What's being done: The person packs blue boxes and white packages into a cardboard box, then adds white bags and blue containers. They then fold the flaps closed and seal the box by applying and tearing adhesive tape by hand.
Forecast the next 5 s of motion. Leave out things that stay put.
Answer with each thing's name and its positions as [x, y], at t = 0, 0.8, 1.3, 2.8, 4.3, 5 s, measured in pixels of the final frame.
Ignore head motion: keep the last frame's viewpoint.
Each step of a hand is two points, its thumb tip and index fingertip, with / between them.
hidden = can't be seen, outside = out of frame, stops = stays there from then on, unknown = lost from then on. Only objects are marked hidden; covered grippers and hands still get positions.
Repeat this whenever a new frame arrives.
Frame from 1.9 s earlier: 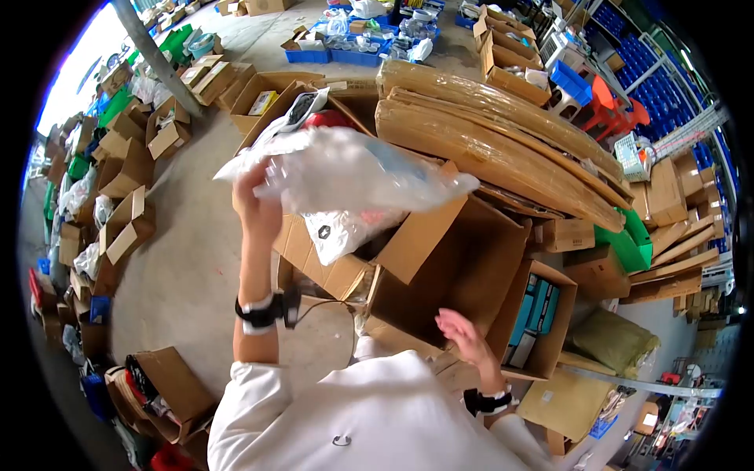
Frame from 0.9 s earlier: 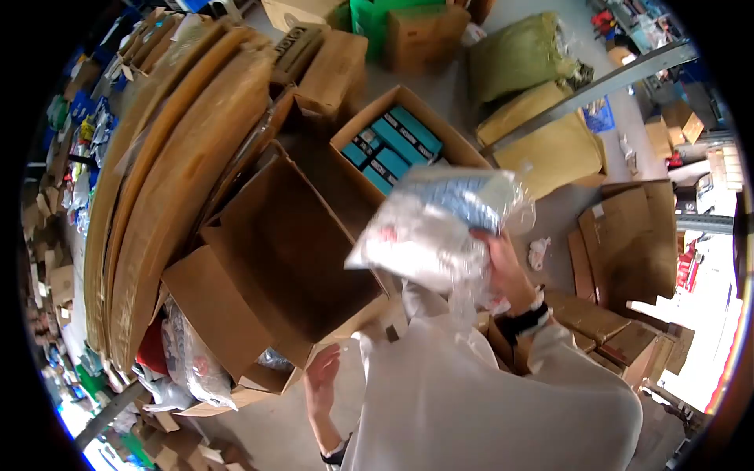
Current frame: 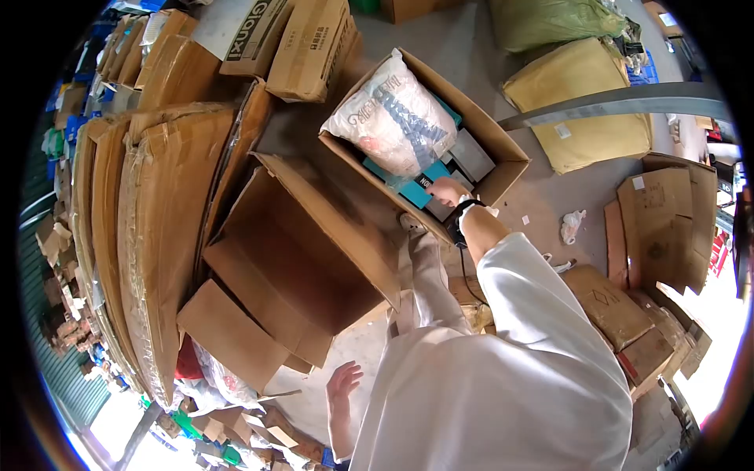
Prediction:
white and blue clothing package: [226, 377] [216, 373] [208, 431] [460, 178] [470, 171] [470, 171]
left hand: [350, 371]/[352, 362] [240, 385]/[223, 386] [233, 469]/[224, 463] [447, 216]/[450, 192] [235, 395]/[229, 397] [212, 404]/[208, 400]
right hand: [427, 191]/[434, 198] [460, 307]/[463, 307] [299, 397]/[295, 380] [479, 180]/[490, 172] [442, 305]/[444, 303] [413, 339]/[415, 335]

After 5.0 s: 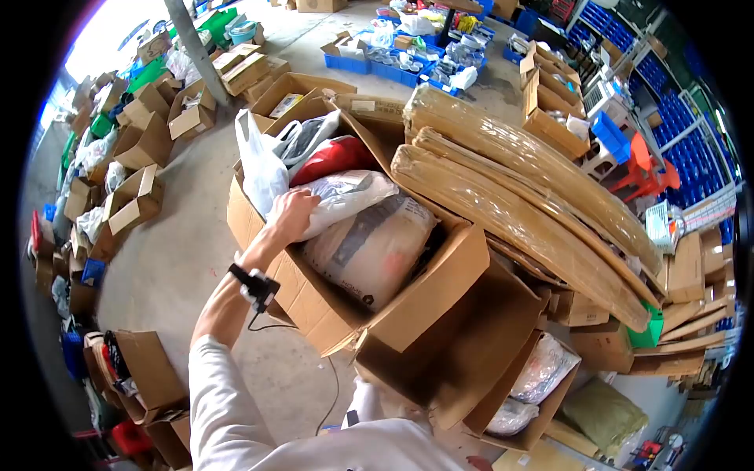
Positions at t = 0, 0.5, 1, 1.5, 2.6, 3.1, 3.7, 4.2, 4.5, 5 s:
white and blue clothing package: [342, 198] [576, 419] [565, 451] [561, 409] [529, 390] [528, 396] [528, 393] [523, 396] stops
white plastic carrier bag: [262, 165] [262, 165] [262, 165] [262, 165] [262, 165] [262, 165] [262, 165] [262, 165] [287, 198] [280, 206]
left hand: [304, 214]/[312, 208] outside/[488, 469] outside [540, 417]/[549, 402] [527, 383]/[535, 372] [540, 387]/[550, 375] [539, 392]/[548, 379] [473, 399]/[473, 403] [307, 218]/[299, 191] [286, 240]/[282, 246]
right hand: [469, 449]/[465, 448] [486, 418]/[464, 418] [535, 456]/[524, 448] [534, 436]/[543, 435] [526, 391]/[537, 387] [512, 406]/[525, 401] [516, 404]/[529, 401] [453, 459]/[452, 457] [456, 446]/[452, 444] [452, 394]/[449, 390]

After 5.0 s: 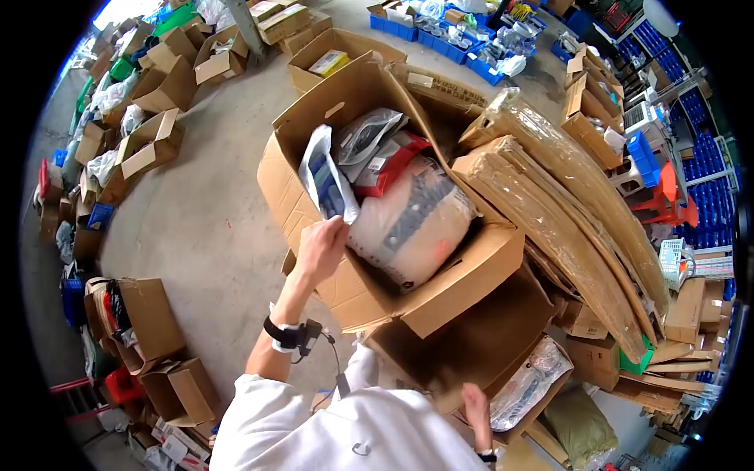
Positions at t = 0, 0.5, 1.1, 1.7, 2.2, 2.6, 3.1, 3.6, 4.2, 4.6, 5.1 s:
white plastic carrier bag: [328, 179] [428, 312] [508, 427] outside [507, 470] [492, 457] outside [526, 454] [523, 413] [508, 391] [512, 393]
stack of blue plastic cases: hidden hidden hidden [523, 469] [512, 462] [503, 457] [492, 450] [516, 459] [542, 412] [534, 400] [533, 396]
stack of blue plastic cases: hidden hidden hidden hidden hidden hidden hidden [535, 458] [525, 415] [508, 394] [513, 394]
left hand: [347, 228]/[340, 233] [508, 434]/[503, 437] [495, 403]/[494, 398] [548, 466]/[542, 470] outside outside [522, 469]/outside [545, 454]/[537, 452] [555, 422]/[544, 413] [543, 400]/[531, 391] [544, 403]/[533, 393]
right hand: [466, 392]/[464, 387] [450, 352]/[454, 321] [541, 451]/[524, 445] outside outside/[505, 467] [469, 445]/[477, 431] outside/[508, 455] outside/[526, 463] [544, 419]/[550, 420] [532, 408]/[541, 407] [531, 404]/[538, 402]

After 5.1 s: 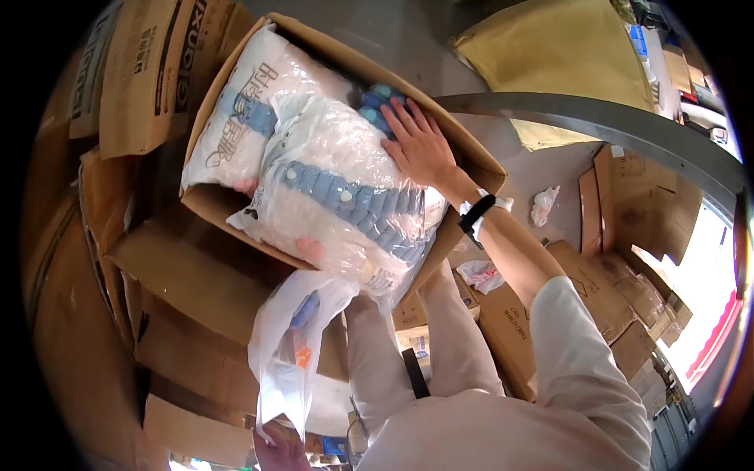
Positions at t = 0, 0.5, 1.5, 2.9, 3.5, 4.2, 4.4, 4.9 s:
white plastic carrier bag: [295, 336] [302, 365] [356, 373] [381, 359] [387, 354] stops
stack of blue plastic cases: [379, 106] [396, 113] stops
stack of blue plastic cases: [304, 311] [315, 312] [416, 294] [433, 140] [426, 139] [447, 153] [443, 152] [442, 148]
left hand: [250, 468]/[248, 422] outside/[289, 433] [326, 388]/[312, 372] [353, 386]/[339, 365] [366, 384]/[354, 363] [367, 379]/[357, 359] stops
right hand: [388, 140]/[390, 104] [316, 346]/[298, 335] [438, 350]/[465, 253] [432, 160]/[433, 151] [435, 167]/[444, 137] [453, 170]/[471, 145] [451, 169]/[469, 142] [458, 173]/[478, 149]

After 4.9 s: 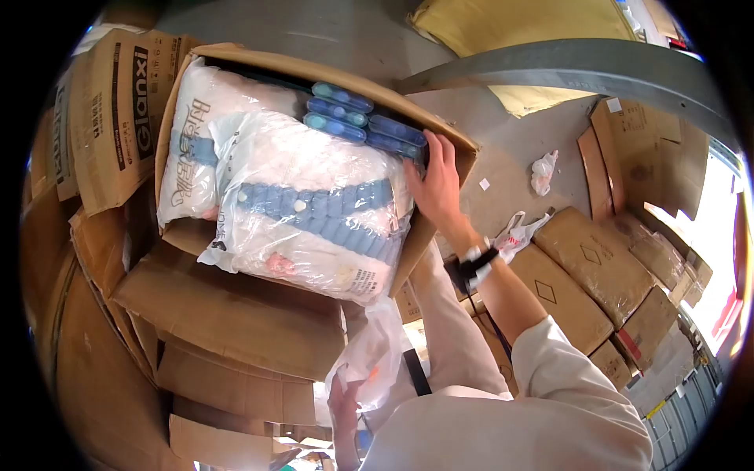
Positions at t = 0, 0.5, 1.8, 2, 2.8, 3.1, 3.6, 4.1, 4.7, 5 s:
white and blue clothing package: [312, 206] [312, 206] [312, 206] [312, 206] [312, 206] [312, 206] [312, 206] [312, 206] [272, 201] [273, 197]
white plastic carrier bag: [368, 357] [387, 392] outside [311, 443] [290, 434] hidden hidden hidden hidden hidden
brown cardboard box: [310, 173] [310, 173] [310, 173] [310, 173] [310, 173] [310, 173] [327, 194] [310, 200] [291, 183] [282, 189]
left hand: [355, 382]/[346, 365] [347, 389]/[344, 380] outside [299, 436]/[301, 436] [327, 426]/[330, 398] [326, 316]/[334, 298] [367, 310]/[379, 297] [339, 334]/[306, 322] [337, 232]/[298, 223] [341, 241]/[309, 227]
right hand: [411, 162]/[430, 132] [392, 386]/[388, 379] outside outside [530, 289]/[526, 282] [497, 152]/[484, 146] [513, 181]/[504, 178] [397, 218]/[376, 172] [316, 262]/[277, 251] [251, 250]/[221, 232]

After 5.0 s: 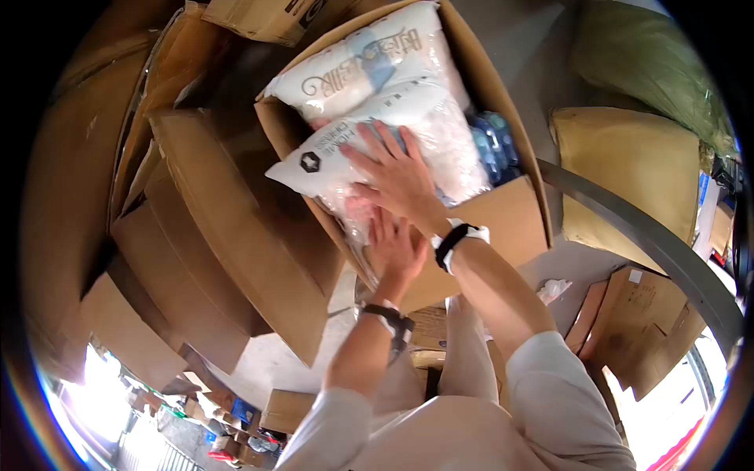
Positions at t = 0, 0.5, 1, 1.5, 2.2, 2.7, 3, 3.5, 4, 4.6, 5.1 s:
white and blue clothing package: [389, 159] [394, 167] [414, 187] stops
brown cardboard box: [401, 159] [385, 150] [380, 144] [384, 143] [408, 155] [394, 144] [389, 128] [403, 93] [425, 126] [458, 137] [448, 158]
left hand: [417, 237]/[403, 206] [425, 233]/[406, 200] [423, 232]/[408, 202] [422, 232]/[409, 202] [270, 77]/[276, 92] [255, 97]/[264, 100] [239, 94]/[250, 89] [271, 111]/[282, 119] [360, 111]/[362, 82] [460, 195]/[433, 126] [446, 195]/[430, 126]
right hand: [356, 185]/[346, 148] [307, 188]/[295, 157] [309, 30]/[312, 24] [409, 14]/[404, 15] [396, 16]/[395, 14] [385, 14]/[400, 5] outside [567, 142]/[564, 121] [478, 213]/[516, 199] [517, 198]/[554, 183] [551, 206]/[543, 207]

